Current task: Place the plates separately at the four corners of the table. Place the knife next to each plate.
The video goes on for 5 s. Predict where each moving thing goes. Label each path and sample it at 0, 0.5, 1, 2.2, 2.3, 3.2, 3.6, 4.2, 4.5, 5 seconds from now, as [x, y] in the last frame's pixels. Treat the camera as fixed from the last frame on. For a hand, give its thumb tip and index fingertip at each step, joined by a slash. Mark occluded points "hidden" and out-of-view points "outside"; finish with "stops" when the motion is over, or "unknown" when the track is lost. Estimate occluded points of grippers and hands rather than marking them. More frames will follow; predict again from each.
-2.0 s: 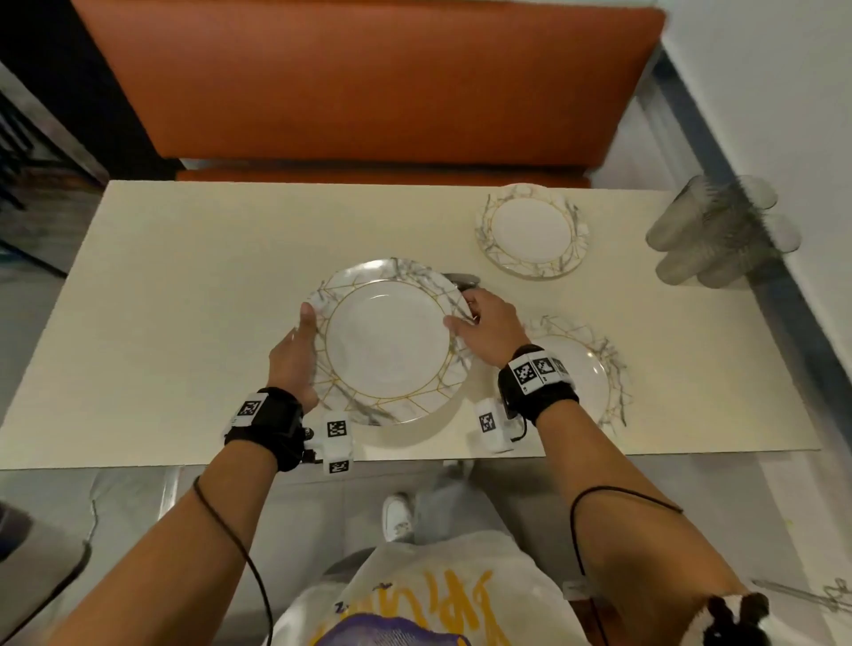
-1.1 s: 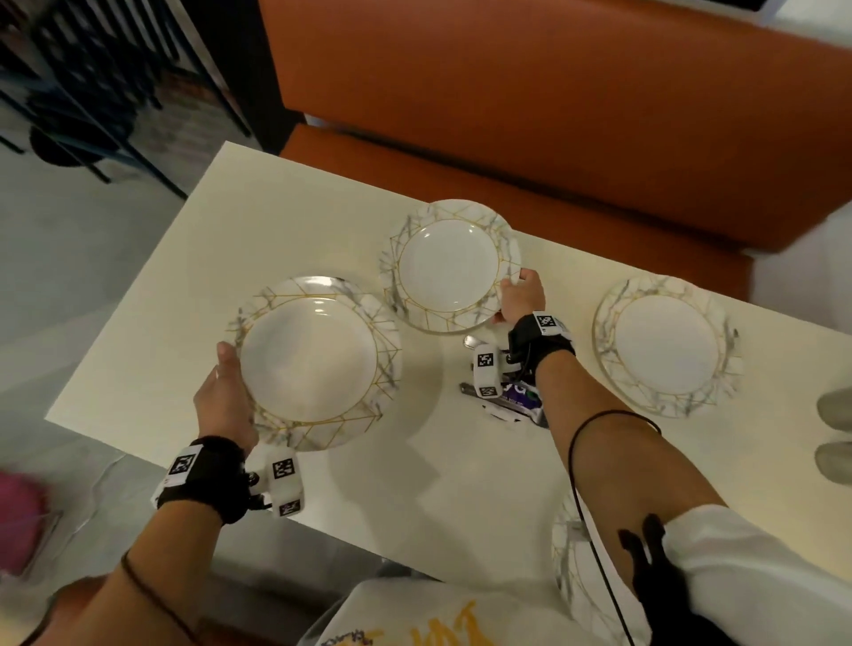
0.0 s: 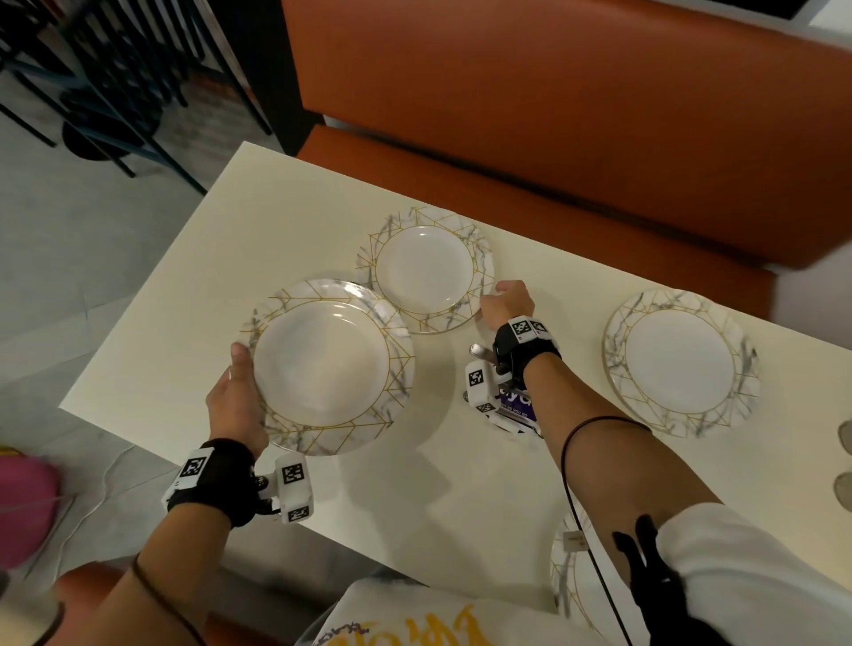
white marble-rimmed plate: [324, 365] [352, 400] [342, 443] [337, 449] stops
left hand: [240, 344]/[263, 352] [278, 367]/[302, 380] [276, 417]/[283, 395] [332, 399]/[352, 399] [368, 395]/[388, 397] [518, 363]/[522, 361] [517, 368]/[519, 365] [517, 362]/[518, 360] [516, 343]/[516, 348] [497, 343]/[493, 355]
right hand: [488, 302]/[498, 288] [429, 367]/[429, 356] [421, 453]/[424, 436] [480, 456]/[467, 445] [503, 444]/[492, 433] [547, 379]/[545, 375] [543, 376]/[544, 367] [553, 376]/[545, 370] [548, 343]/[543, 337] [534, 312]/[530, 313]

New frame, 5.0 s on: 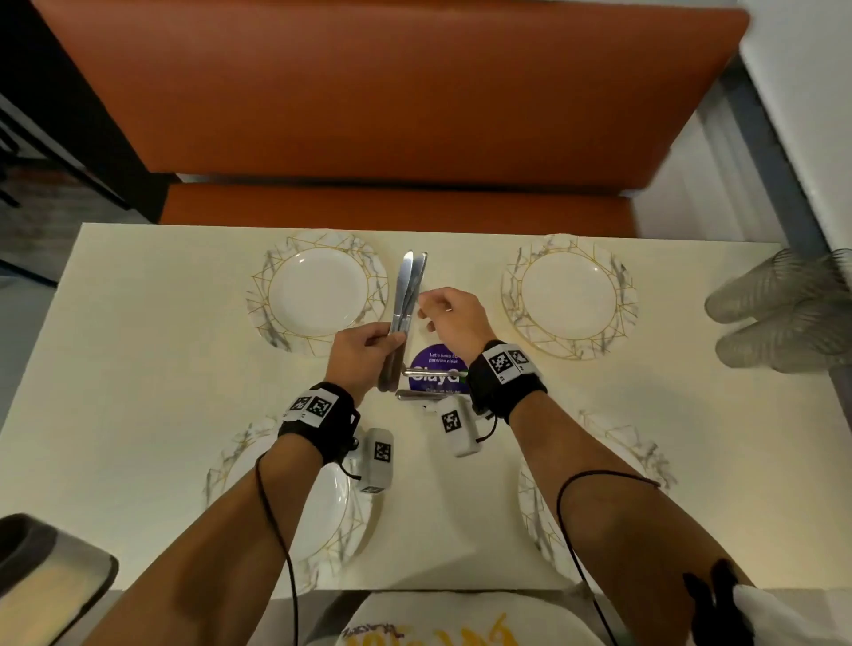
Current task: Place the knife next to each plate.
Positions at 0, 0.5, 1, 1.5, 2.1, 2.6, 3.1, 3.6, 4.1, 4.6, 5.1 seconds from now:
silver table knife: [403, 320] [400, 436] [390, 505] [382, 510] [388, 507] stops
silver table knife: [403, 320] [328, 421] [286, 473] [289, 465] [343, 466] [542, 465] [720, 471] [706, 514] [702, 514] [705, 515] [699, 510]
silver table knife: [403, 320] [333, 413] [292, 461] [296, 453] [349, 452] [521, 447] [620, 446] [618, 445] [613, 452] [612, 451] [620, 448]
silver table knife: [406, 320] [336, 413] [297, 460] [299, 452] [354, 451] [524, 447] [626, 447] [621, 445] [616, 451] [615, 451] [625, 448]
left hand: [401, 335]/[402, 348] [336, 429]/[342, 431] [298, 477]/[303, 478] [300, 467]/[306, 467] [348, 466]/[356, 468] [523, 464]/[528, 461] [631, 464]/[630, 460] [632, 462]/[621, 455] [627, 468]/[618, 461] [625, 469]/[618, 460] [632, 466]/[624, 458]
right hand: [423, 296]/[422, 298] [409, 417]/[406, 414] [391, 483]/[400, 471] [388, 496]/[384, 456] [396, 455]/[398, 438] [531, 436]/[531, 429] [702, 449]/[698, 448] [687, 496]/[693, 488] [698, 492]/[682, 457] [697, 491]/[684, 454] [679, 418]/[670, 399]

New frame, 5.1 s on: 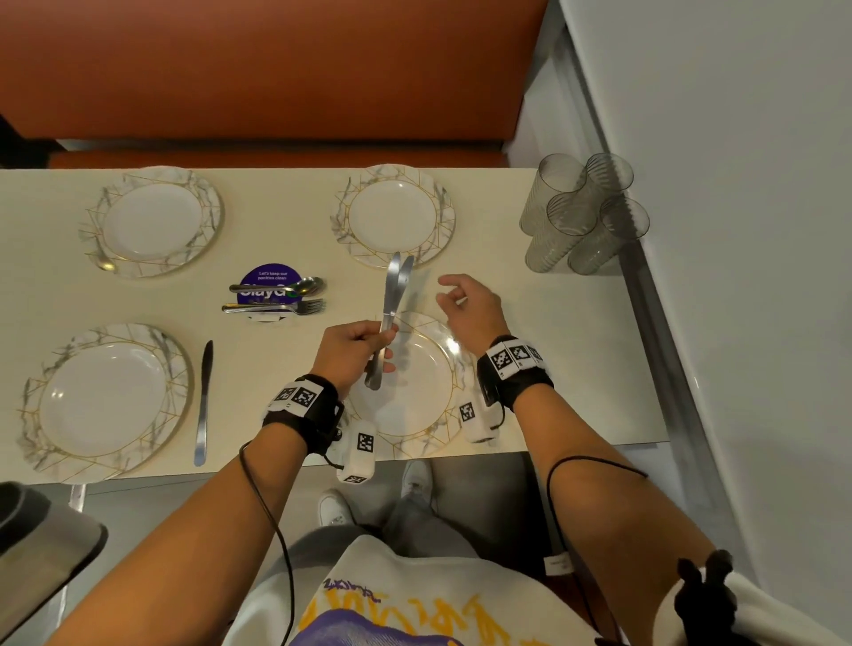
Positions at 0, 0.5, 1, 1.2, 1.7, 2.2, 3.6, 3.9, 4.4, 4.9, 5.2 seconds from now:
silver table knife: [385, 320] [293, 314] [214, 271] [189, 263] [278, 223] [315, 216] [324, 220] stops
silver table knife: [390, 320] [311, 308] [228, 273] [204, 271] [288, 231] [355, 211] [266, 191] [163, 202] [62, 223] [85, 230] [90, 231]
left hand: [393, 333]/[395, 331] [295, 327]/[302, 325] [164, 301]/[177, 302] [145, 255]/[155, 255] [266, 215]/[265, 199] [305, 210]/[309, 201] [251, 190]/[254, 187] [149, 211]/[151, 199] [40, 229]/[46, 214] [74, 234]/[72, 225] [73, 225]/[74, 215]
right hand: [442, 294]/[441, 282] [318, 265]/[322, 271] [257, 247]/[266, 255] [238, 278]/[245, 275] [305, 254]/[309, 252] [373, 239]/[372, 239] [277, 226]/[276, 226] [165, 244]/[174, 243] [101, 286]/[82, 279] [135, 270]/[121, 265] [137, 269]/[123, 264]

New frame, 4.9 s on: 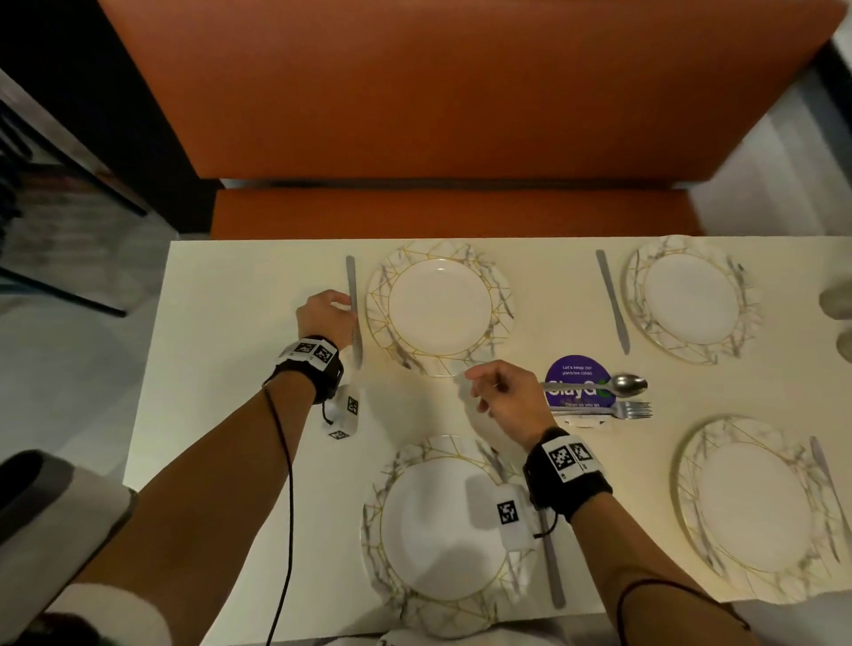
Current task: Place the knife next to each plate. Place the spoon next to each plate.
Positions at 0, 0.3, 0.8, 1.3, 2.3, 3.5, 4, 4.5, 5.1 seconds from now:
silver spoon: [596, 386] [596, 386] [596, 386] [602, 384] [614, 380] [573, 512] [575, 524] stops
silver spoon: hidden hidden hidden hidden [625, 381] [531, 483] [534, 491] [538, 488] [542, 493]
silver spoon: hidden hidden hidden hidden [609, 380] [518, 469] [520, 476] [524, 473] [528, 477]
silver spoon: hidden hidden hidden hidden [609, 380] [518, 469] [520, 476] [524, 473] [528, 477]
left hand: [352, 319]/[355, 311] [354, 310]/[350, 297] [352, 310]/[353, 288] [402, 314]/[401, 305] [594, 381]/[598, 378] [526, 480]/[521, 474] [529, 486]/[525, 478] [531, 483]/[528, 475] [536, 488]/[532, 480]
right hand: [480, 382]/[469, 378] [479, 379]/[468, 376] [486, 383]/[474, 380] [532, 378]/[520, 372] [641, 371]/[635, 368] [571, 490]/[572, 498] [564, 499]/[575, 501] [557, 504]/[572, 514] [558, 509]/[571, 517]

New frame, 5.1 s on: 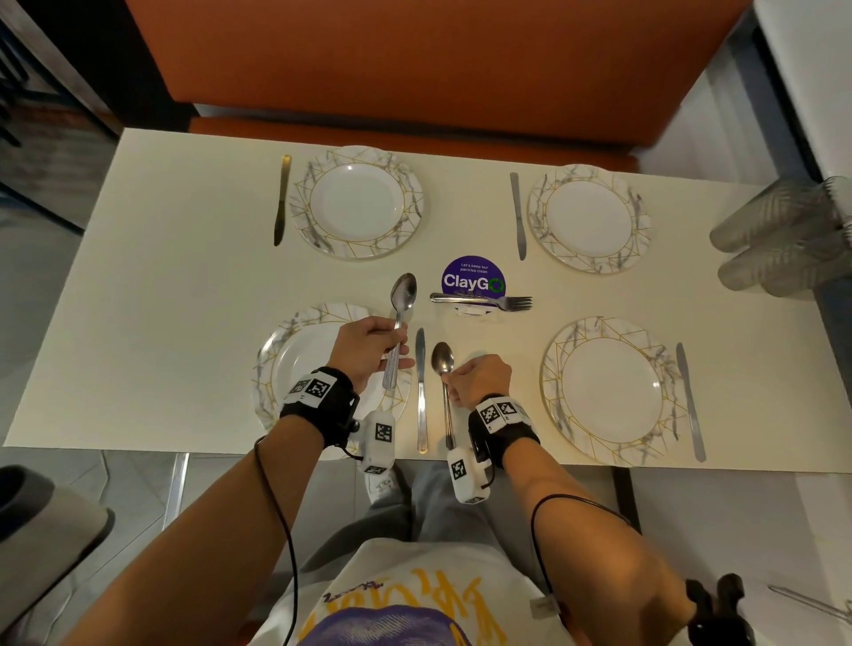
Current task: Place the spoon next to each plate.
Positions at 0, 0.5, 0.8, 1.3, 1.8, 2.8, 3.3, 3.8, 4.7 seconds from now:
silver spoon: [398, 328] [449, 336] [534, 331] [708, 387] [708, 400] stops
silver spoon: [398, 328] [446, 336] [522, 330] [632, 338] [641, 352] [652, 345] [547, 340] [445, 294] [500, 203]
silver spoon: [398, 328] [446, 336] [522, 330] [632, 338] [640, 352] [651, 345] [546, 340] [448, 297] [572, 228]
left hand: [402, 335]/[403, 334] [455, 342]/[448, 340] [535, 333]/[524, 335] [641, 339]/[641, 349] [645, 350]/[650, 362] [647, 344]/[659, 350] [540, 352]/[541, 344] [433, 290]/[428, 286] [499, 206]/[502, 201]
right hand: [438, 380]/[449, 387] [467, 319]/[466, 326] [537, 311]/[535, 320] [715, 375]/[708, 378] [710, 388]/[713, 386] [707, 312]/[700, 302] [574, 315]/[569, 314] [468, 322]/[463, 312] [580, 250]/[577, 246]

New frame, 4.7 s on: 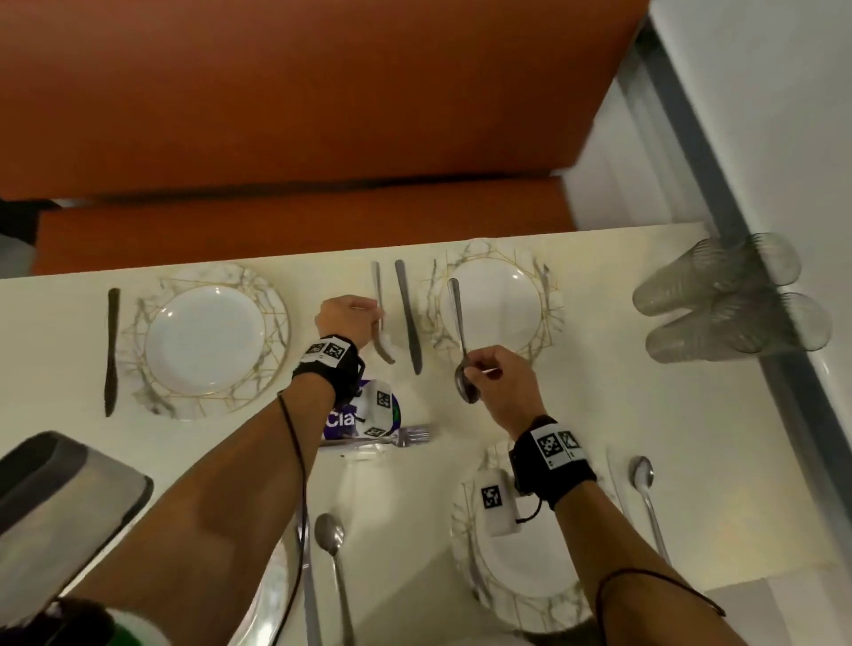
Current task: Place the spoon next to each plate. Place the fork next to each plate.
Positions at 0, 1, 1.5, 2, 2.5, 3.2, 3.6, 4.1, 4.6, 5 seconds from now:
silver spoon: [462, 342] [457, 337] [381, 331] [214, 373] [63, 367] [80, 343] stops
left hand: [381, 314]/[380, 311] [383, 304]/[383, 308] [349, 317]/[358, 325] [211, 385]/[208, 375] [48, 374]/[61, 366] [67, 348]/[77, 346] [70, 348]/[77, 346] [55, 352]/[52, 350] [219, 394]/[221, 394] [361, 446]/[363, 437]
right hand: [475, 369]/[471, 365] [466, 361]/[464, 356] [388, 359]/[386, 353] [231, 405]/[225, 401] [148, 439]/[129, 442] [184, 420]/[166, 423] [188, 423]/[169, 425] [192, 426]/[169, 426] [322, 429]/[315, 427] [407, 435]/[424, 416]

